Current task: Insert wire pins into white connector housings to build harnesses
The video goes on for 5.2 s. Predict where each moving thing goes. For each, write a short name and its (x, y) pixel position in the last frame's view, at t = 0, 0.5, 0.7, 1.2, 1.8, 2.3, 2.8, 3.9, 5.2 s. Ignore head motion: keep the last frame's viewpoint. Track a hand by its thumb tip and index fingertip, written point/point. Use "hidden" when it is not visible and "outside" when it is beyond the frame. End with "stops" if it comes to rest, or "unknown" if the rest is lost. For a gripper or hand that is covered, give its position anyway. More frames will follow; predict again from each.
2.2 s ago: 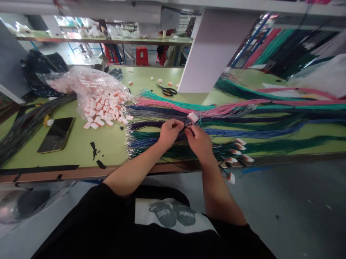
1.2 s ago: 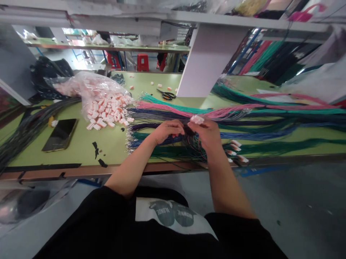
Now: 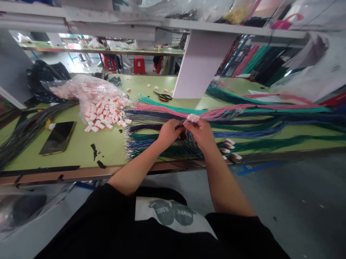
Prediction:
wire harness with white connector: (191, 124) (177, 117) (174, 112) (221, 150) hidden hidden hidden hidden hidden
black tape roll: (183, 134) (202, 133) (212, 132) (244, 130) (150, 140) (100, 145) stops
dark green wire: hidden hidden hidden hidden hidden hidden (150, 152) (145, 143) (144, 145)
left hand: (183, 128)/(182, 129) (180, 123)/(176, 129) (182, 118)/(180, 125) (211, 147)/(219, 146) (144, 176)/(148, 178) (107, 130)/(108, 133) (125, 126)/(125, 122) (141, 139)/(146, 136) (143, 143)/(146, 140)
right hand: (182, 124)/(183, 123) (181, 129)/(179, 135) unknown

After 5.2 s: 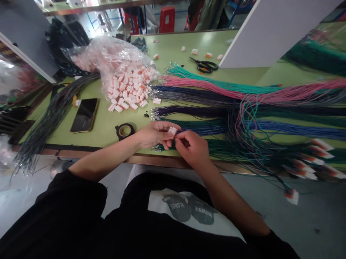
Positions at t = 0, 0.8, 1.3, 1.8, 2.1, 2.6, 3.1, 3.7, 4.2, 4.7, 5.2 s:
white connector housing: (172, 132) (170, 141) (166, 125) (170, 139) (170, 143) (169, 138) (170, 134) (170, 134) (171, 133) (173, 135) (174, 144)
blue wire: hidden hidden hidden hidden (195, 134) (191, 136) (175, 144) (179, 139) (177, 139) (178, 139) hidden
left hand: (177, 136)/(180, 130) (172, 145)/(178, 141) (170, 129)/(171, 123) (173, 146)/(177, 141) (172, 150)/(176, 145) (174, 144)/(176, 140) (173, 138)/(176, 133) (173, 139)/(177, 130) (175, 139)/(178, 131) (178, 140)/(178, 132) (177, 153)/(181, 145)
right hand: (177, 138)/(176, 142) (202, 130)/(201, 130) (206, 141)/(204, 143) (203, 135)/(199, 137) (197, 133)/(194, 135) (199, 133)/(195, 134) (175, 148)/(170, 144) (182, 139)/(181, 144) (180, 139)/(179, 144) (180, 139)/(179, 143) (194, 127)/(191, 132)

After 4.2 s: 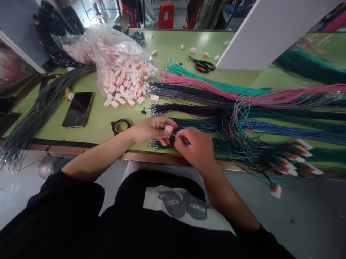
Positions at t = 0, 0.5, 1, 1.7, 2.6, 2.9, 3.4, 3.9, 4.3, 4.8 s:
white connector housing: (169, 130) (170, 132) (172, 141) (170, 134) (169, 131) (170, 130) (170, 130) (169, 132) (171, 137) (170, 131)
green wire: hidden hidden hidden (193, 117) (180, 130) (181, 134) (178, 134) (174, 136) (193, 152) (196, 150)
dark purple wire: hidden hidden hidden hidden hidden hidden hidden hidden (189, 109) (199, 101)
left hand: (173, 136)/(176, 129) (176, 137)/(176, 129) (174, 150)/(178, 142) (173, 140)/(176, 133) (174, 137)/(173, 128) (172, 136)/(173, 127) (173, 135)/(172, 127) (175, 139)/(172, 132) (176, 144)/(174, 136) (174, 137)/(173, 131)
right hand: (177, 136)/(176, 141) (178, 136)/(176, 140) (191, 125)/(188, 129) (195, 119)/(192, 121) (184, 130)/(180, 133) (184, 133)/(182, 138) (184, 133)/(181, 139) (176, 136)/(175, 143) (193, 111)/(193, 112) (198, 103)/(200, 100)

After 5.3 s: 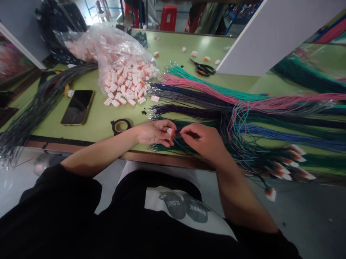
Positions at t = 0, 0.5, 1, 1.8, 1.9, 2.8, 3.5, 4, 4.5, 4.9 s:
dark purple wire: (181, 132) (180, 135) (177, 135) (175, 136) (174, 136) hidden hidden hidden hidden hidden
gray wire: hidden hidden hidden hidden hidden (212, 88) (180, 132) (178, 133) (176, 136) (200, 132)
left hand: (174, 139)/(173, 130) (174, 139)/(174, 130) (175, 139)/(174, 131) (175, 140)/(172, 134) (175, 140)/(172, 134) (175, 140)/(174, 134) (174, 138)/(174, 130) (175, 136)/(175, 132) (176, 137)/(174, 135) (179, 143)/(178, 139)
right hand: (184, 134)/(180, 137) (182, 135)/(180, 138) (179, 135)/(178, 141) (175, 137)/(173, 143) (176, 136)/(174, 142) (208, 87)/(206, 86) (183, 134)/(180, 136) (181, 133)/(182, 140) (177, 137)/(176, 140) (200, 99)/(196, 98)

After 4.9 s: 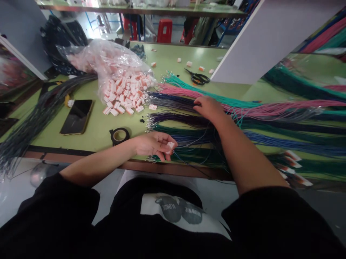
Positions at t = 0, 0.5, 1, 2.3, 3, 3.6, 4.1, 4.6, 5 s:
white connector housing: (170, 145) (169, 139) (167, 134) (168, 135) (169, 135) (167, 136) (170, 137) (169, 133) (167, 132)
dark navy wire: (195, 103) (229, 87) (177, 130) (177, 135) (176, 135) (173, 135) hidden hidden hidden
pink wire: hidden hidden hidden hidden hidden hidden (208, 99) (213, 93) (178, 128)
left hand: (176, 152)/(175, 148) (173, 144)/(173, 139) (168, 139)/(169, 130) (171, 141)/(171, 133) (175, 139)/(172, 134) (174, 141)/(172, 135) (174, 141)/(174, 134) (172, 138)/(171, 130) (170, 137)/(170, 129)
right hand: (195, 107)/(192, 106) (217, 91)/(217, 93) (177, 131)/(176, 131) (179, 136)/(180, 140) (177, 136)/(177, 141) (174, 137)/(174, 142) (208, 101)/(205, 103) (200, 99)/(200, 99) (176, 130)/(175, 129)

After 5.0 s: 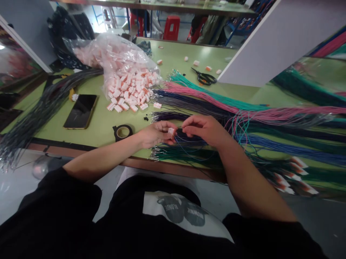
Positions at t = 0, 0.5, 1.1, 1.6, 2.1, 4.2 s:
pink wire: (183, 127) (183, 129) (182, 128) (181, 128) (179, 129) (205, 130)
right hand: (181, 129)/(179, 128) (184, 128)/(180, 132) (185, 128)/(184, 132) (182, 128)/(182, 132) (180, 129)/(180, 132) (246, 98)/(241, 100)

